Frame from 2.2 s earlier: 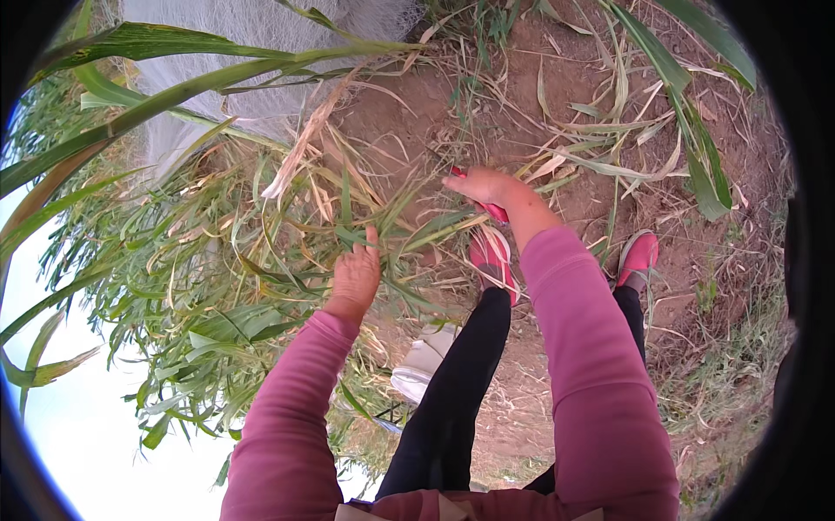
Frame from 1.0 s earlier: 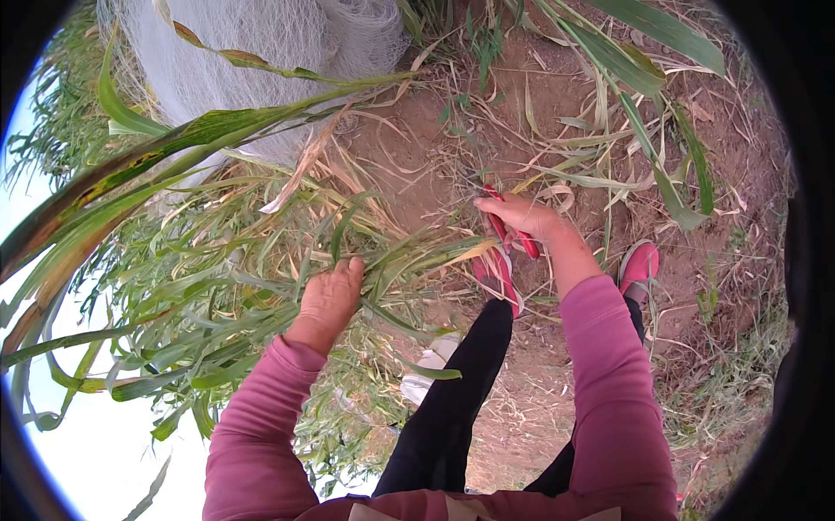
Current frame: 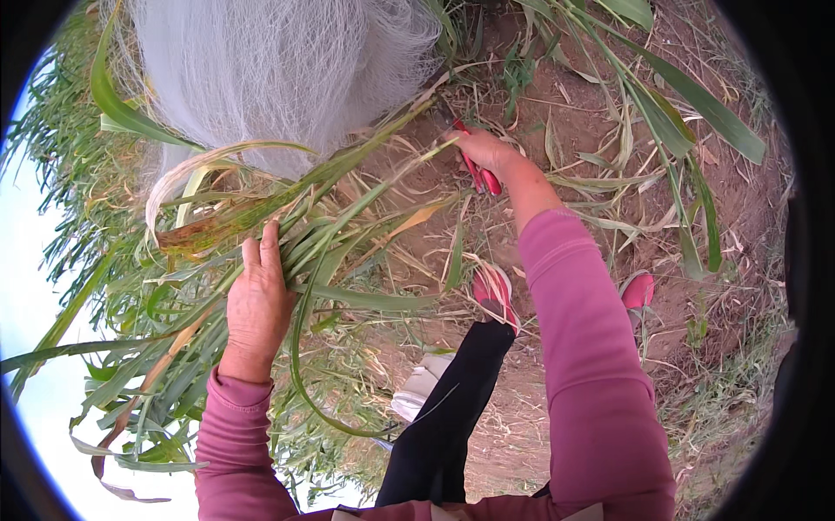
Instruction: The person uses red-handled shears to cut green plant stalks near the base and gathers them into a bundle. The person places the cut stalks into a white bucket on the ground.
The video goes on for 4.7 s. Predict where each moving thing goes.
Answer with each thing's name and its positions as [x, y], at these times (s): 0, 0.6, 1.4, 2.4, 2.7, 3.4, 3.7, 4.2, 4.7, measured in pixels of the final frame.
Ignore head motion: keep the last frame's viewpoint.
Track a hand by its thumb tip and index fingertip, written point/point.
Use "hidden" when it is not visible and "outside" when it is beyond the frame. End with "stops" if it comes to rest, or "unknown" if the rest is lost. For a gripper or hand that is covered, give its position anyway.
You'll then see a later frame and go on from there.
red-handled pruning shears: [462, 133] [577, 263] [701, 386] [753, 277] [736, 286] [748, 310] [742, 307] [627, 395] [500, 467]
bundle of green leafy stalks: [267, 254] [363, 410] [491, 368] [525, 382] [585, 298] [600, 239] [441, 341] [384, 403] [310, 491]
left hand: [282, 284]/[269, 224] [371, 415]/[371, 403] [499, 371]/[503, 347] [529, 382]/[525, 371] [583, 308]/[591, 286] [599, 252]/[594, 235] [424, 355]/[428, 335] [377, 426]/[376, 412] [305, 511]/[316, 502]
right hand: [444, 134]/[453, 144] [567, 267]/[563, 269] [691, 394]/[694, 351] [749, 273]/[744, 275] [733, 280]/[729, 278] [741, 306]/[741, 296] [732, 307]/[731, 295] [616, 406]/[615, 386] [486, 479]/[480, 474]

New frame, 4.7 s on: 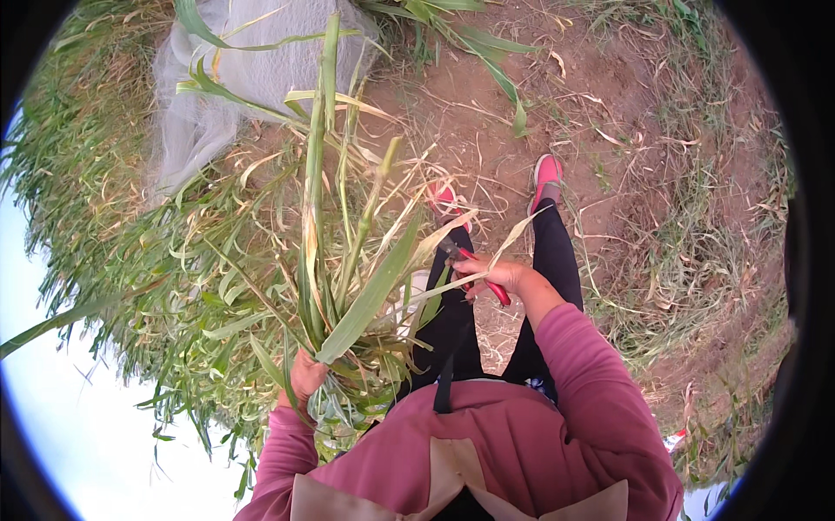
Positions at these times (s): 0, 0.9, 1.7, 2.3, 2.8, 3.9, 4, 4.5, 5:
red-handled pruning shears: [463, 258] [409, 239] [565, 223] [528, 280] [497, 268] [449, 243] [456, 248] [439, 232] [436, 242]
bundle of green leafy stalks: [329, 332] [306, 363] [370, 373] [363, 199] [371, 257] [391, 319] [388, 324] [353, 327] [378, 322]
left hand: [327, 361]/[335, 344] [317, 387]/[319, 377] [374, 384]/[354, 358] [387, 176]/[387, 172] [374, 263]/[372, 259] [404, 325]/[405, 325] [399, 333]/[397, 331] [364, 334]/[355, 329] [389, 329]/[381, 322]
right hand: [455, 263]/[454, 278] [398, 250]/[400, 259] [549, 226]/[556, 219] [518, 282]/[521, 285] [488, 274]/[495, 274] [446, 250]/[457, 253] [451, 252]/[460, 253] [440, 239]/[443, 227] [436, 250]/[438, 237]

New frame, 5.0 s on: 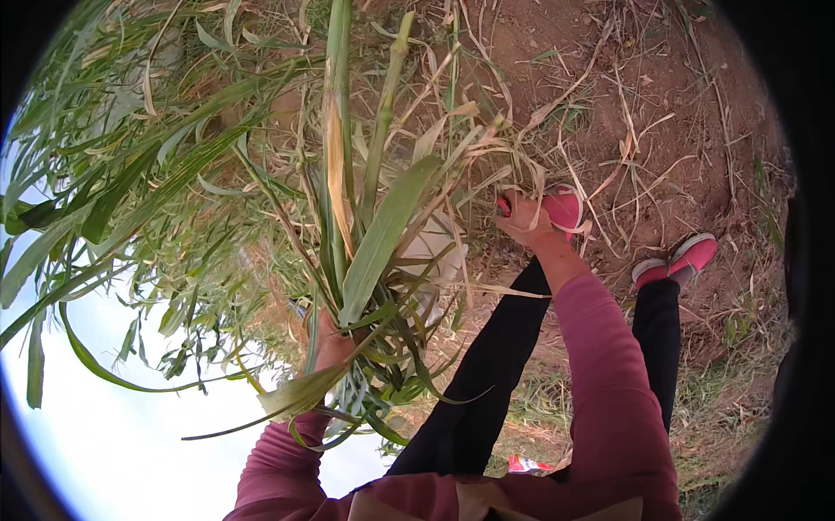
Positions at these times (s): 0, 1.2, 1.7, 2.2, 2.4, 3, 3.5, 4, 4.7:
red-handled pruning shears: [504, 204] [546, 265] [521, 246] [544, 243] [529, 227] [488, 304] [317, 418] outside outside
bundle of green leafy stalks: [350, 302] [452, 323] [325, 376] [357, 367] [377, 364] [363, 363] [307, 378] [230, 437] [266, 388]
left hand: [364, 327]/[355, 304] [464, 332]/[467, 324] [327, 378]/[335, 376] [363, 362]/[374, 363] [389, 365]/[403, 359] [374, 369]/[383, 363] [331, 403]/[330, 391] [202, 443]/[200, 431] [246, 423]/[249, 408]
right hand: [499, 220]/[509, 197] [524, 262]/[532, 266] [509, 257]/[522, 260] [529, 254]/[542, 241] [505, 231]/[531, 220] [464, 309]/[463, 306] [310, 441]/[319, 414] outside/[601, 515] outside

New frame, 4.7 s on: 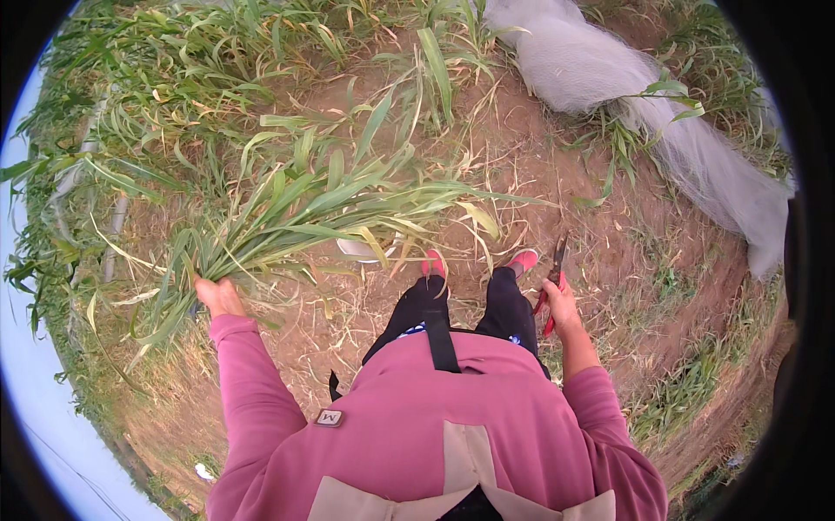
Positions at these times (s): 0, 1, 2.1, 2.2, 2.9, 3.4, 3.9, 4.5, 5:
red-handled pruning shears: [555, 276] [523, 219] [277, 238] [265, 232] [233, 215] [221, 269] [231, 284] [252, 306] [245, 259]
bundle of green leafy stalks: [261, 228] [249, 360] [193, 393] [188, 395] [185, 362] [204, 291] [246, 229] [266, 215] [257, 189]
left hand: [188, 268]/[196, 261] [158, 381]/[166, 364] [126, 394]/[122, 383] [124, 392]/[119, 383] [150, 350]/[149, 350] [150, 278]/[155, 276] [171, 237]/[175, 234] [190, 211]/[196, 204] [187, 273]/[192, 267]
right hand: [544, 280]/[544, 280] [513, 223]/[516, 229] [271, 247]/[282, 244] [260, 242]/[270, 239] [228, 221]/[240, 215] [218, 267]/[223, 270] [228, 284]/[234, 287] [249, 305]/[254, 307] [241, 260]/[246, 262]

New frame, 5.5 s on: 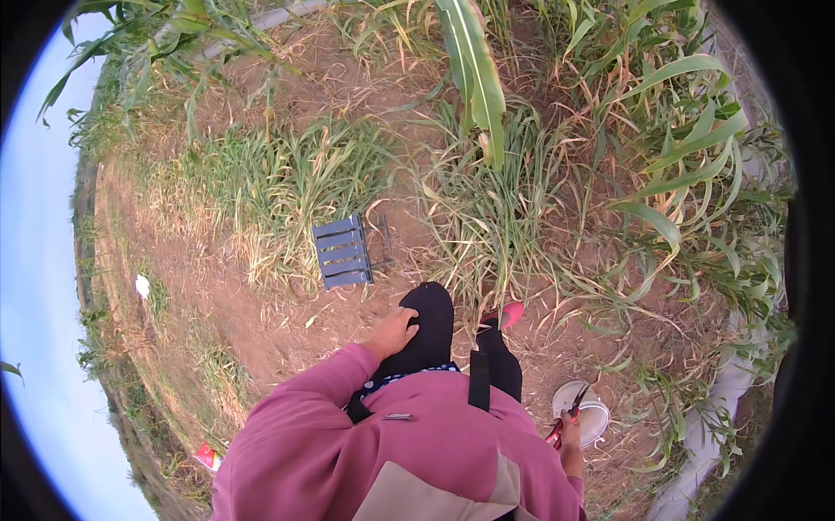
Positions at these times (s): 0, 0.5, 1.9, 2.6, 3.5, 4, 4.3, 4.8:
red-handled pruning shears: [569, 414] [535, 421] [508, 263] [512, 290] [490, 287] [500, 307] [569, 332] [603, 363]
blue slatted folding stool: [343, 251] [343, 251] [343, 251] [347, 249] [334, 300] [329, 280] [367, 270] [436, 310]
left hand: [415, 330]/[414, 315] [393, 309]/[393, 290] [395, 266]/[381, 270] [357, 246]/[345, 237] [332, 282]/[323, 282] [331, 291]/[322, 289] [363, 294]/[351, 294] [443, 294]/[426, 294]
right hand: [562, 412]/[560, 415] [523, 418]/[523, 423] [503, 264]/[492, 270] [516, 286]/[499, 297] [492, 280]/[479, 292] [495, 302]/[485, 310] [563, 333]/[551, 336] [604, 362]/[590, 363]

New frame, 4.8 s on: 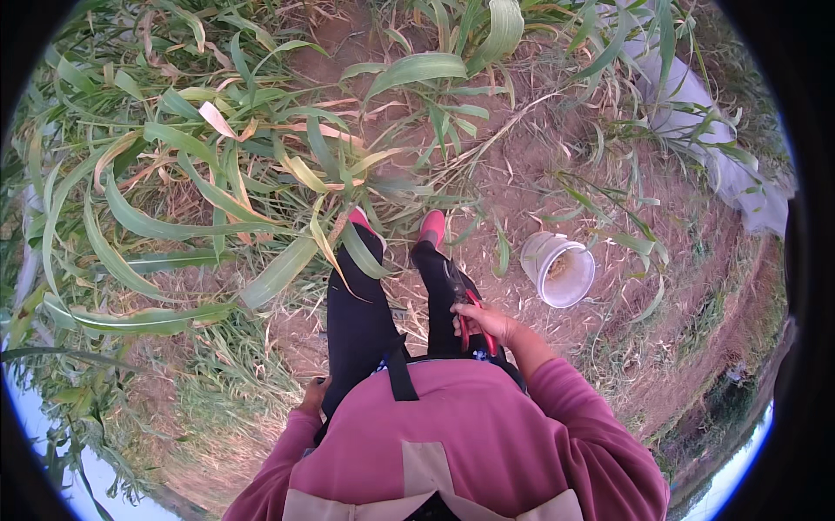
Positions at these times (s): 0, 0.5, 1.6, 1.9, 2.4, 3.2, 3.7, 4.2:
red-handled pruning shears: [466, 300] [459, 251] [461, 226] [467, 216] [475, 219] [478, 220] [483, 226] [482, 148]
blue slatted folding stool: [349, 375] [410, 339] [422, 310] [423, 280] [439, 314] [443, 297] [433, 316] [440, 289]
left hand: [330, 376]/[328, 382] [336, 335]/[343, 339] [319, 277]/[318, 280] [383, 256]/[378, 243] [429, 317]/[427, 312] [437, 299]/[433, 302] [419, 313]/[419, 308] [415, 288]/[410, 291]
right hand: [460, 305]/[455, 311] [453, 257]/[445, 261] [452, 223]/[453, 235] [458, 204]/[454, 217] [467, 214]/[464, 226] [473, 215]/[466, 225] [475, 207]/[468, 217] [477, 151]/[471, 159]

